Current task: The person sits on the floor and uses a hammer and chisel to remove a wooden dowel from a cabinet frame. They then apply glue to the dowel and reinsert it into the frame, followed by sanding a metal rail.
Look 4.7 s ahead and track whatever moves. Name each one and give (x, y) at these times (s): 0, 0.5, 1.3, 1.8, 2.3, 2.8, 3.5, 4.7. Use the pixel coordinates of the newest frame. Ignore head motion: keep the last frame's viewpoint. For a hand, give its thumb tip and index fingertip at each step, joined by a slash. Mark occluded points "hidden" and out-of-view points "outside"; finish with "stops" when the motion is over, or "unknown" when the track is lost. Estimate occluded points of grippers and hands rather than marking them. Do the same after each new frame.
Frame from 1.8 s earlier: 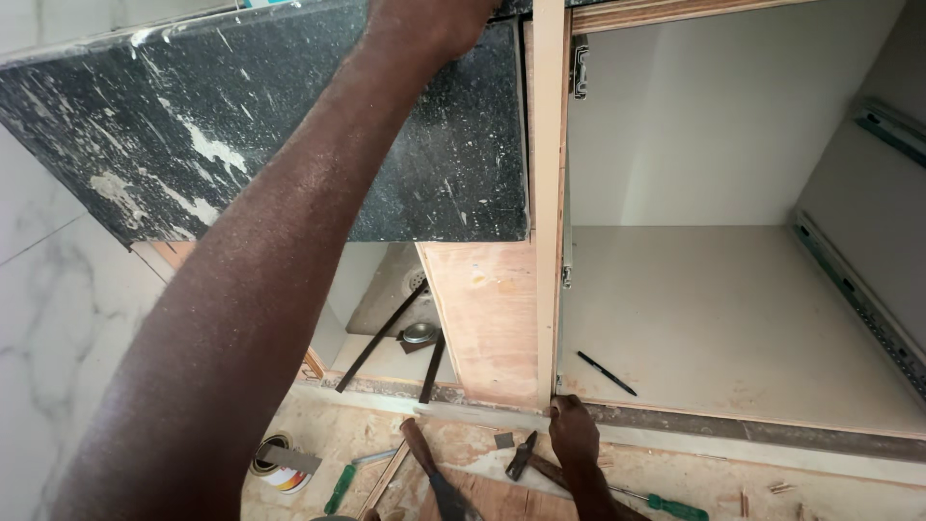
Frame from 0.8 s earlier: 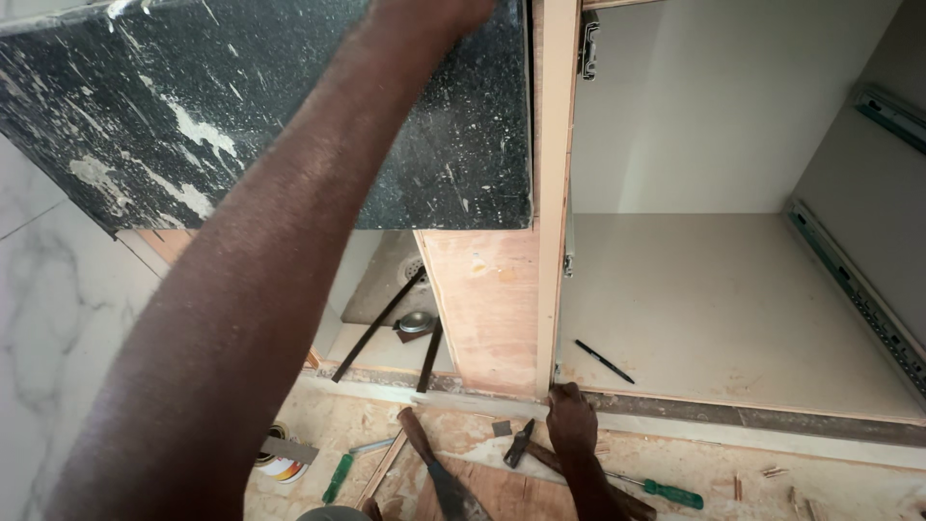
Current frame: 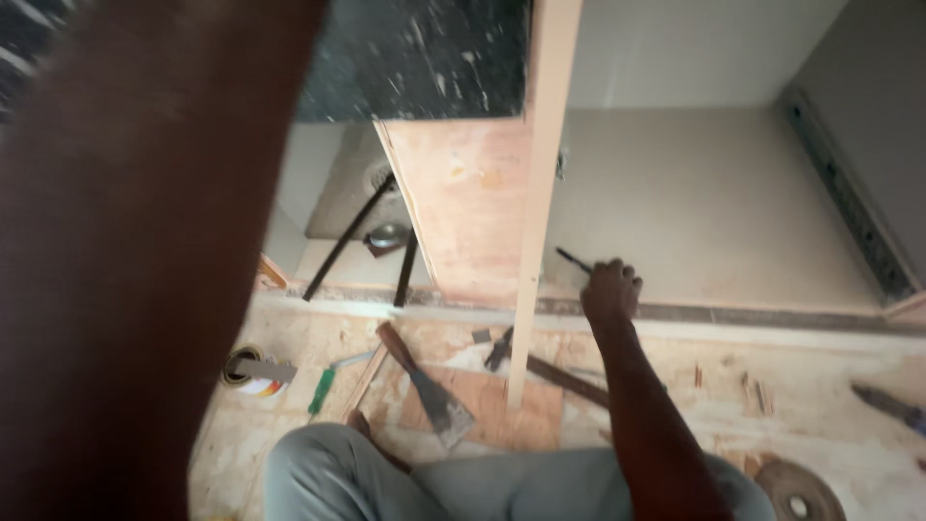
long thin wooden strip: (508, 101) (500, 81) outside outside (455, 192) (269, 345) (481, 356) (555, 389)
black pen: (582, 265) (678, 143) outside outside (749, 111) (543, 276) stops
wide chisel with wooden handle: (425, 384) (425, 384) (425, 384) (425, 384) (425, 384) (425, 384) (413, 387) (456, 355)
hammer with wooden handle: (553, 373) (553, 373) (553, 373) (553, 373) (553, 373) (553, 373) (553, 373) (520, 347)
right hand: (596, 283)/(601, 271) (662, 129)/(643, 120) outside outside (673, 148)/(654, 160) (583, 267)/(590, 265) (513, 373)/(494, 347) (549, 376)/(555, 359)

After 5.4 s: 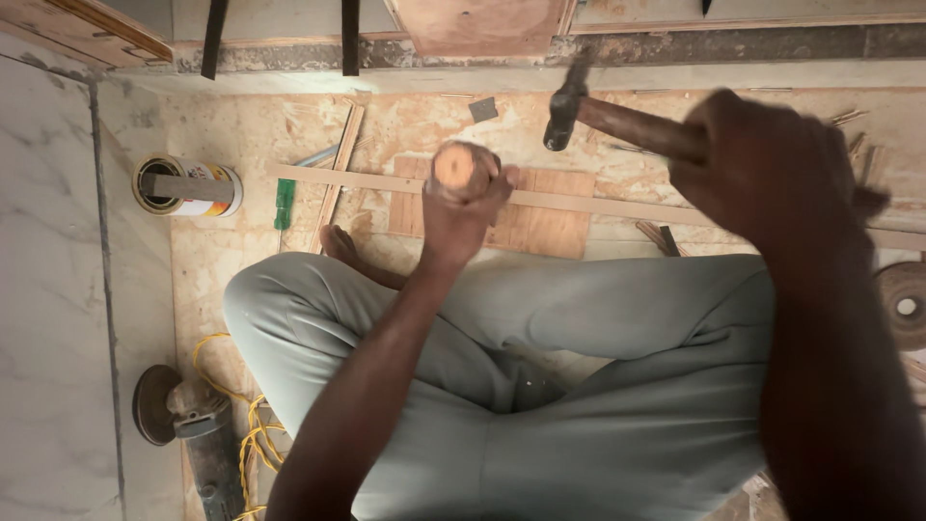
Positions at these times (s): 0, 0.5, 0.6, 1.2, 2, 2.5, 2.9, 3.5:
long thin wooden strip: (593, 205) (593, 205) (593, 205) (593, 205) (593, 205) (593, 205) (593, 205) outside
wide chisel with wooden handle: (463, 177) (466, 185) (470, 187) (470, 173) (482, 178) (414, 161) (443, 165) (443, 182)
hammer with wooden handle: (673, 140) (801, 97) (807, 93) (754, 170) (631, 179) (574, 134) (614, 160) (614, 160)
left hand: (510, 173)/(491, 176) (508, 178)/(486, 174) (511, 180)/(489, 175) (514, 171)/(497, 176) (522, 185)/(515, 174) (330, 92)/(360, 99) (412, 122)/(386, 123) (414, 144)/(380, 125)
right hand: (684, 162)/(703, 140) (736, 156)/(779, 162) (739, 150)/(779, 161) (699, 184)/(725, 171) (617, 173)/(625, 156) (567, 157)/(557, 120) (773, 216)/(777, 190) (763, 244)/(762, 229)

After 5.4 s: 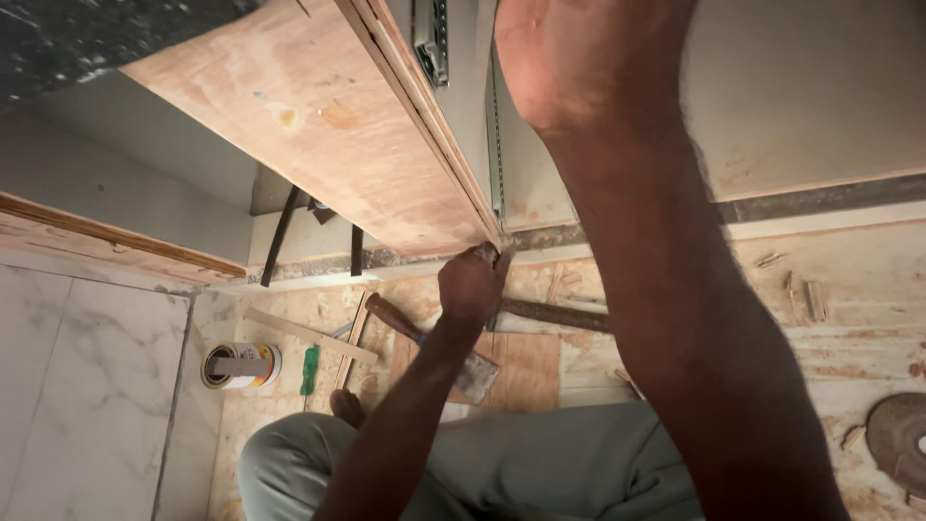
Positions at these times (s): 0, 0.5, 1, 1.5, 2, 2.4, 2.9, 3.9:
long thin wooden strip: (470, 123) (440, 128) (428, 109) outside outside outside (448, 137) (409, 55)
left hand: (511, 252)/(492, 262) (491, 234)/(471, 258) (485, 242)/(478, 256) (493, 237)/(482, 254) (489, 235)/(481, 248) (485, 229)/(478, 253) (485, 208)/(474, 224) outside

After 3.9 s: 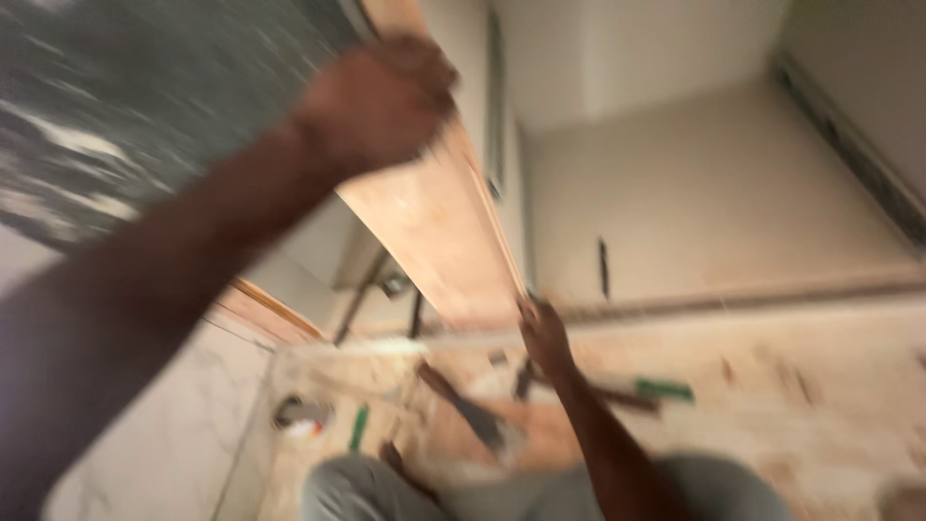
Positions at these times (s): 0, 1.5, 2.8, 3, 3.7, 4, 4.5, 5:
long thin wooden strip: (477, 181) (445, 159) (451, 386) (464, 393) (494, 381) (488, 374) (490, 366) (492, 365)
wide chisel with wooden handle: (466, 408) (466, 408) (482, 401) (465, 399) (411, 370) (428, 374) (442, 387) (449, 400)
left hand: (411, 128)/(435, 102) outside (462, 373)/(435, 384) (454, 367)/(433, 371) (440, 361)/(428, 363) (458, 368)/(442, 370) (471, 384)/(454, 381) (480, 393)/(463, 392)
right hand: (523, 316)/(523, 299) (514, 302)/(524, 298) (544, 407)/(525, 377) (554, 418)/(533, 393) (540, 427)/(508, 405) (532, 422)/(516, 410) (534, 422)/(520, 411) (539, 424)/(523, 411)

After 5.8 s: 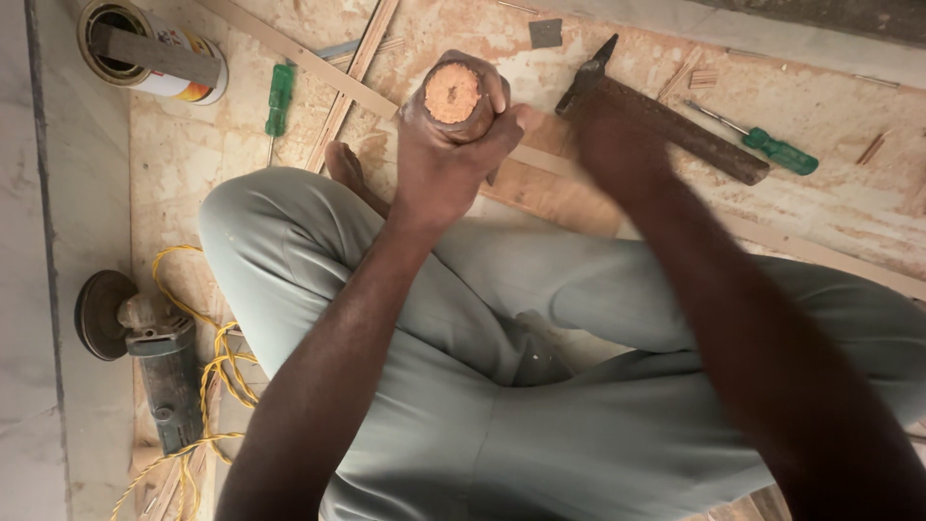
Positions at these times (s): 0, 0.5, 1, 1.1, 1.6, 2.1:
long thin wooden strip: (738, 227) (738, 227) (738, 227) (738, 227) (738, 227) (720, 191)
wide chisel with wooden handle: (460, 106) (457, 109) (460, 111) (421, 111) (425, 117) (433, 111)
hammer with wooden handle: (666, 123) (737, 107) (637, 96) (632, 46) (606, 84) (610, 60)
left hand: (527, 107)/(496, 103) (517, 119)/(488, 115) (506, 117)/(483, 109) (458, 87)/(442, 70) outside/(373, 27) (386, 5)/outside
right hand: (573, 132)/(584, 124) (666, 98)/(690, 76) (613, 89)/(582, 21) (599, 86)/outside (583, 108)/(592, 67) (593, 121)/(612, 76)

